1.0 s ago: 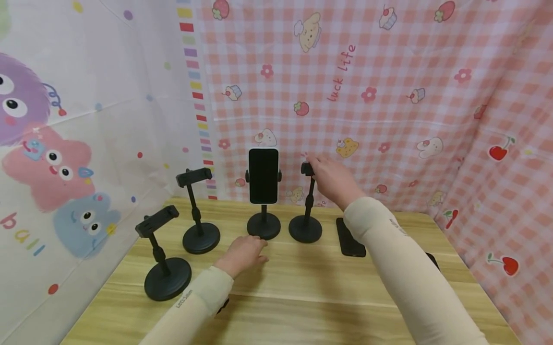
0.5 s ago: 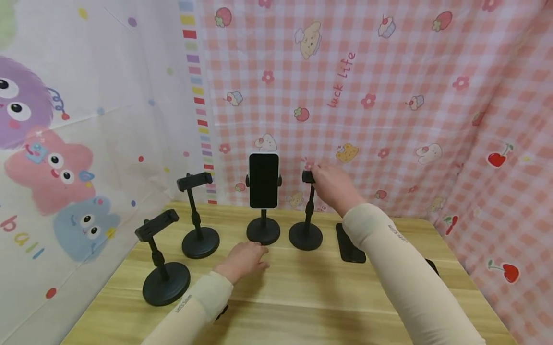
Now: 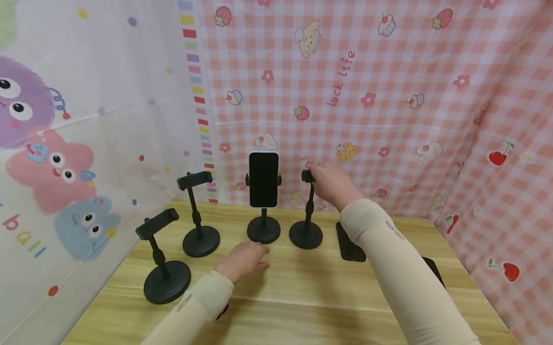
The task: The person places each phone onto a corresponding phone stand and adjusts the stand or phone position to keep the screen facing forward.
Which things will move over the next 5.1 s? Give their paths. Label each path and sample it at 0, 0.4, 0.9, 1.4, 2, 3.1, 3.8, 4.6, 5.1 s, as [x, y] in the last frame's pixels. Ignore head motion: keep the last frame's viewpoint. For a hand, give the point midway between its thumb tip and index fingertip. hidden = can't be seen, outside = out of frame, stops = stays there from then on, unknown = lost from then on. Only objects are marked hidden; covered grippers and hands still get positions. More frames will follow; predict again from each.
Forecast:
right hand: [310, 179] [308, 179] [308, 179] [306, 178] [308, 174] [341, 182] [370, 198] [356, 229] [351, 237]

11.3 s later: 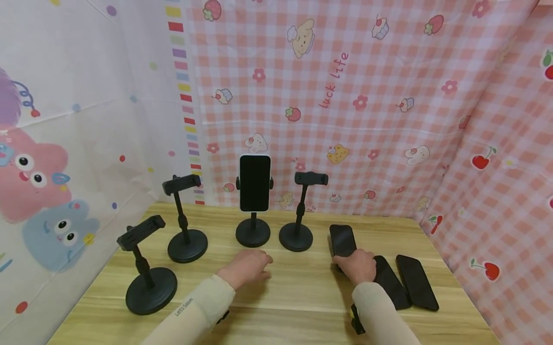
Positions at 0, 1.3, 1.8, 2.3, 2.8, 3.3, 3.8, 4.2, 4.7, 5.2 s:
black smartphone: [344, 246] [339, 241] [339, 232] [342, 222] [345, 212] [340, 204] [327, 195] [320, 188] [315, 183] [313, 180]
left hand: [269, 266] [276, 252] [275, 243] [281, 233] [284, 223] [292, 204] [295, 188] [298, 182] stops
right hand: [339, 256] [336, 252] [336, 242] [337, 232] [338, 223] [335, 215] [321, 207] [314, 200] [309, 197] [305, 197]

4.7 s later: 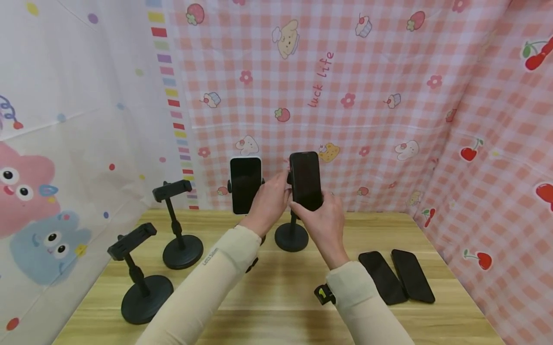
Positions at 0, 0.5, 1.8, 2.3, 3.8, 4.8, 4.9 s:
right hand: [300, 197] [297, 196] [300, 191] [305, 182] [310, 180] [308, 176] [308, 175]

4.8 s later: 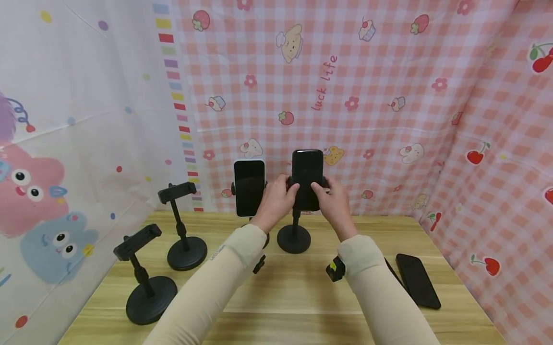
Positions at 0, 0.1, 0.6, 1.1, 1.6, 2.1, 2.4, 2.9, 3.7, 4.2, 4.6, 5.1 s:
left hand: [293, 181] [293, 182] [290, 179] [289, 179] [286, 179] [284, 180] [284, 181] [284, 180] [285, 179] [286, 179] [287, 183] [288, 191]
right hand: [312, 178] [312, 178] [309, 179] [305, 179] [303, 179] [302, 179] [302, 179] [302, 179] [303, 176] [303, 175] [304, 176] [303, 189]

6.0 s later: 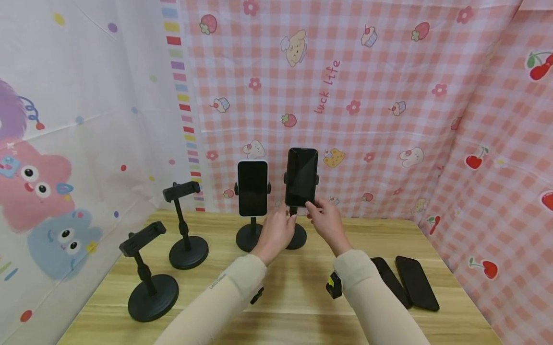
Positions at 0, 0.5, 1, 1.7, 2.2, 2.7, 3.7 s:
left hand: [291, 205] [291, 210] [295, 225] [283, 251] [265, 271] [245, 277] [218, 264]
right hand: [304, 201] [304, 204] [305, 209] [311, 231] [311, 254] [318, 284] [325, 291]

